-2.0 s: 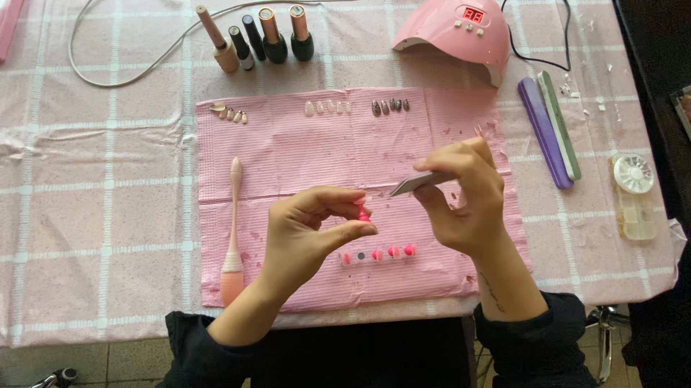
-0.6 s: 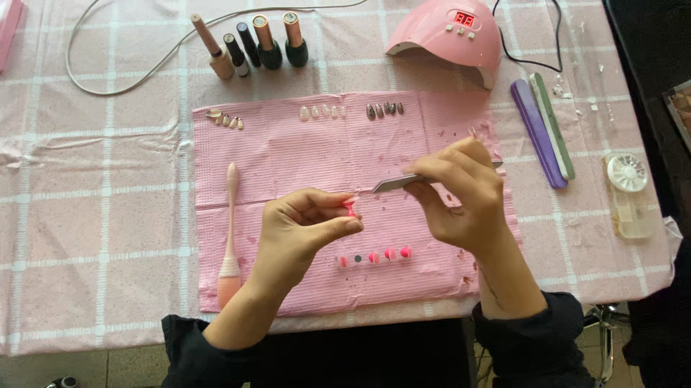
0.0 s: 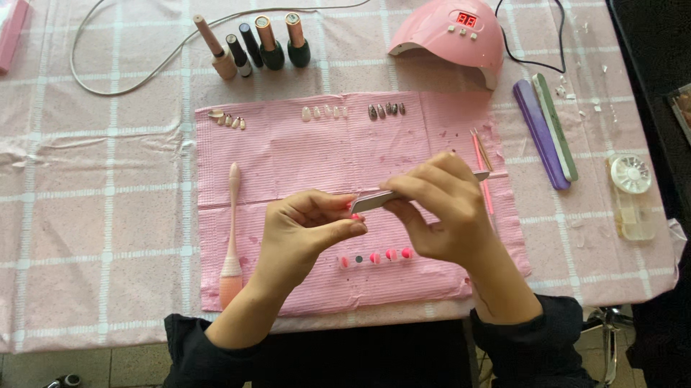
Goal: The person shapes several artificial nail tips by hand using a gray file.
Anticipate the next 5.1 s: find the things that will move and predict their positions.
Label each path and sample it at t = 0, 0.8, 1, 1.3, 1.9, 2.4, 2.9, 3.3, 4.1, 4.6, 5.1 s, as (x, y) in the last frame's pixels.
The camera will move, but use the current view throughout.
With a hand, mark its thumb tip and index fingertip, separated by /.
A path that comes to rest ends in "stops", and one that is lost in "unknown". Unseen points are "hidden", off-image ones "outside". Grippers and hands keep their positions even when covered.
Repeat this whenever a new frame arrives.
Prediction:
gray nail file: (419, 191) (431, 186) (421, 191) (431, 180) (431, 214) (432, 218) (416, 195) (417, 188) (440, 165) stops
pink nail stand with artificial nail tip: (354, 212) (352, 211) (357, 219) (360, 223) (366, 225) (367, 223) (356, 215) (357, 218) (356, 226) stops
left hand: (364, 229)/(353, 199) (364, 231)/(352, 199) (366, 240)/(355, 205) (376, 239)/(358, 207) (385, 239)/(367, 210) (370, 236)/(373, 202) (341, 205)/(349, 208) (352, 209)/(351, 222) (354, 214)/(351, 229) (355, 218)/(352, 234) (356, 217)/(349, 235)
right hand: (380, 201)/(383, 190) (393, 195)/(395, 183) (381, 197)/(383, 188) (403, 219)/(397, 167) (367, 230)/(369, 225) (373, 223)/(375, 218) (390, 201)/(393, 195) (388, 194)/(373, 215) (416, 174)/(400, 191) stops

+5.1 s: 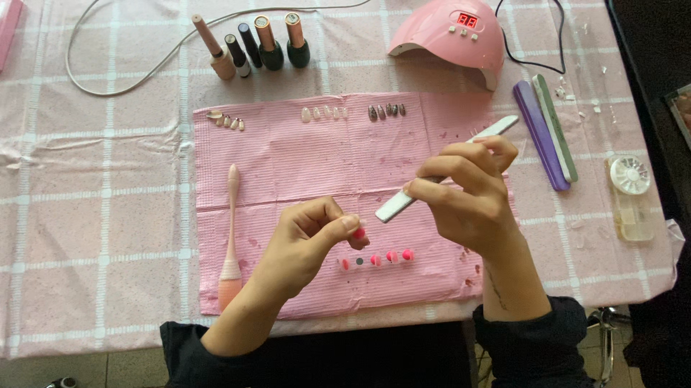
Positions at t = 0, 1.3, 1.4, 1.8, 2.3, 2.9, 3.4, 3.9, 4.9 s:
gray nail file: (447, 168) (450, 171) (455, 165) (444, 193) (421, 165) (381, 208) (378, 204) (379, 205) (383, 198)
pink nail stand with artificial nail tip: (360, 232) (363, 230) (362, 230) (361, 226) (358, 220) (353, 205) (346, 197) (348, 198) (343, 190)
left hand: (358, 219)/(352, 237) (362, 230)/(358, 239) (361, 233)/(358, 238) (364, 245)/(359, 214) (366, 239)/(363, 205) (361, 216)/(365, 189) (354, 202)/(354, 188) (355, 206)/(357, 189) (348, 200)/(343, 178)
right hand: (421, 178)/(405, 194) (432, 167)/(427, 175) (438, 162)/(437, 162) (410, 200)/(402, 172) (431, 169)/(420, 159) (384, 207)/(369, 201) (376, 206)/(360, 193) (373, 207)/(359, 198) (376, 203)/(359, 186)

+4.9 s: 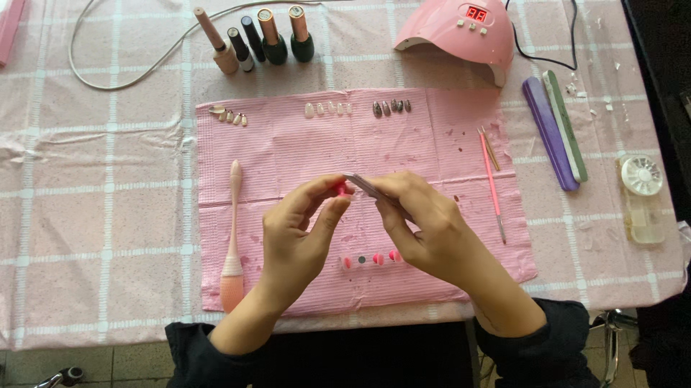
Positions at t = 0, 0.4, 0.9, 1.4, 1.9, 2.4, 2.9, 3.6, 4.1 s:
gray nail file: (382, 197) (382, 198) (411, 199) (439, 227) (429, 227) (444, 216) (406, 226) (391, 229) (404, 217)
pink nail stand with artificial nail tip: (342, 189) (326, 181) (331, 197) (364, 224) (367, 226) (367, 225) (364, 224) (351, 216) (327, 194)
left hand: (347, 199)/(342, 176) (325, 191)/(324, 168) (341, 211)/(323, 176) (374, 245)/(363, 202) (376, 243)/(363, 206) (373, 241)/(367, 210) (370, 234)/(367, 205) (358, 223)/(352, 196) (330, 206)/(326, 177)
right hand: (375, 202)/(358, 185) (376, 199)/(356, 183) (380, 197)/(373, 175) (374, 227)/(376, 229) (372, 233)/(374, 228) (392, 218)/(391, 225) (403, 236)/(388, 214) (388, 232)/(377, 226) (392, 214)/(384, 213)

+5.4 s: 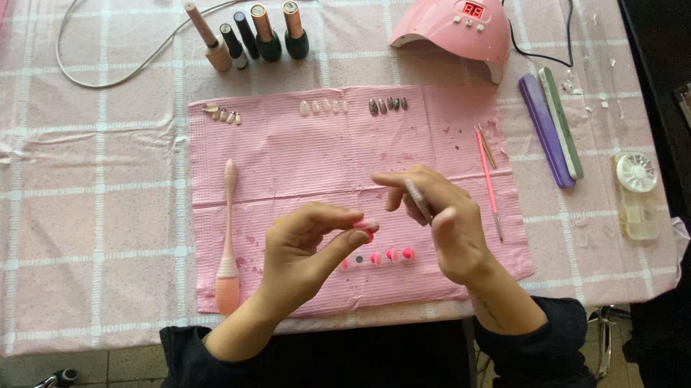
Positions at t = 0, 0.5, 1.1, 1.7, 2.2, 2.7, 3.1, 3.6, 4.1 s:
gray nail file: (420, 203) (417, 203) (414, 215) (431, 196) (428, 249) (431, 264) (445, 267) (456, 250) (448, 245)
pink nail stand with artificial nail tip: (365, 226) (361, 225) (366, 241) (365, 248) (362, 250) (367, 263) (368, 265) (381, 262) (373, 253)
left hand: (364, 236)/(362, 213) (360, 232)/(357, 216) (364, 250)/(358, 234) (364, 261)/(357, 246) (367, 257)/(349, 259) (374, 272)/(343, 273) (365, 272)/(350, 273) (386, 282)/(376, 268) (372, 256)/(353, 245)
right hand: (455, 218)/(375, 181) (383, 210)/(382, 204) (387, 227)/(384, 225) (399, 207)/(398, 206) (363, 247)/(362, 228) (367, 255)/(364, 241) (376, 248)/(372, 244) (379, 260)/(385, 253) (376, 250)/(371, 239)

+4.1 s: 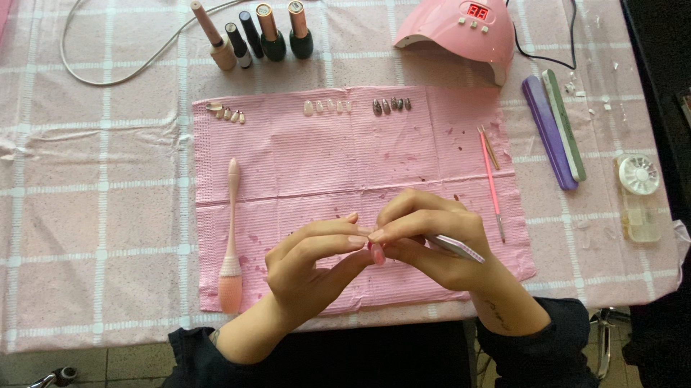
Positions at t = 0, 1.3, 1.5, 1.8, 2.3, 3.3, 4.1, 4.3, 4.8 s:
gray nail file: (451, 246) (430, 231) (417, 222) (441, 193) (429, 264) (421, 227) (406, 234) (429, 226) (412, 226)
pink nail stand with artificial nail tip: (377, 252) (375, 251) (363, 239) (363, 217) (344, 198) (363, 237) (360, 231) stops
clear holder strip with pink nail stands: (380, 261) (380, 261) (380, 261) (380, 261) (377, 278) (375, 258) stops
left hand: (375, 255)/(356, 245) (378, 254)/(373, 254) (368, 246)/(359, 238) (364, 216)/(362, 214) (342, 205)/(337, 196) (363, 245)/(359, 241) (360, 238)/(369, 242) (354, 232)/(356, 237) (359, 238)/(359, 239)
right hand: (379, 250)/(375, 238) (377, 262)/(378, 209) (417, 207)/(385, 193) (433, 189)/(416, 173) (406, 273)/(389, 270) (394, 250)/(375, 204) (393, 242)/(395, 244) (412, 231)/(410, 226) (395, 235)/(392, 225)

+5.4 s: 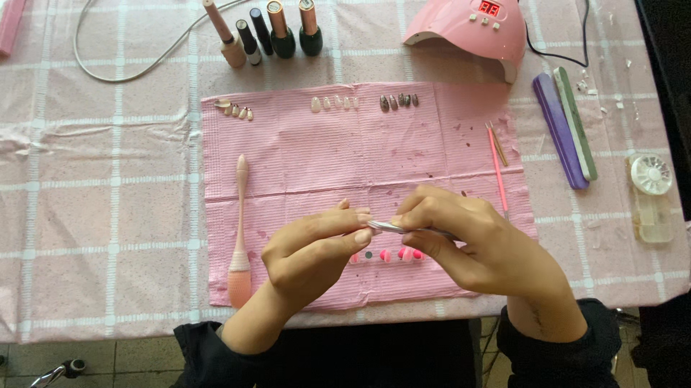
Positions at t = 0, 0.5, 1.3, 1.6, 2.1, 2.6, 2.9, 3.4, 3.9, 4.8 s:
gray nail file: (418, 232) (426, 234) (403, 240) (408, 243) (404, 240) (400, 240) (399, 236) stops
pink nail stand with artificial nail tip: (369, 231) (364, 229) (379, 230) (376, 223) (375, 222) (369, 218) (371, 217) (365, 213) (371, 218) (370, 215)
left hand: (363, 234)/(367, 236) (352, 228)/(364, 234) (369, 242)/(374, 236) (356, 241)/(372, 232) (367, 235)/(372, 232) (365, 224)/(365, 229) (368, 228)/(367, 226) (360, 224)/(361, 221) (368, 227)/(367, 227) (366, 224)/(364, 227)
right hand: (405, 236)/(400, 232) (422, 235)/(424, 239) (395, 220)/(388, 221) (396, 217)/(391, 221) (394, 214)/(390, 219) (393, 215)/(391, 223) (392, 215)/(390, 221) (392, 214)/(390, 220) stops

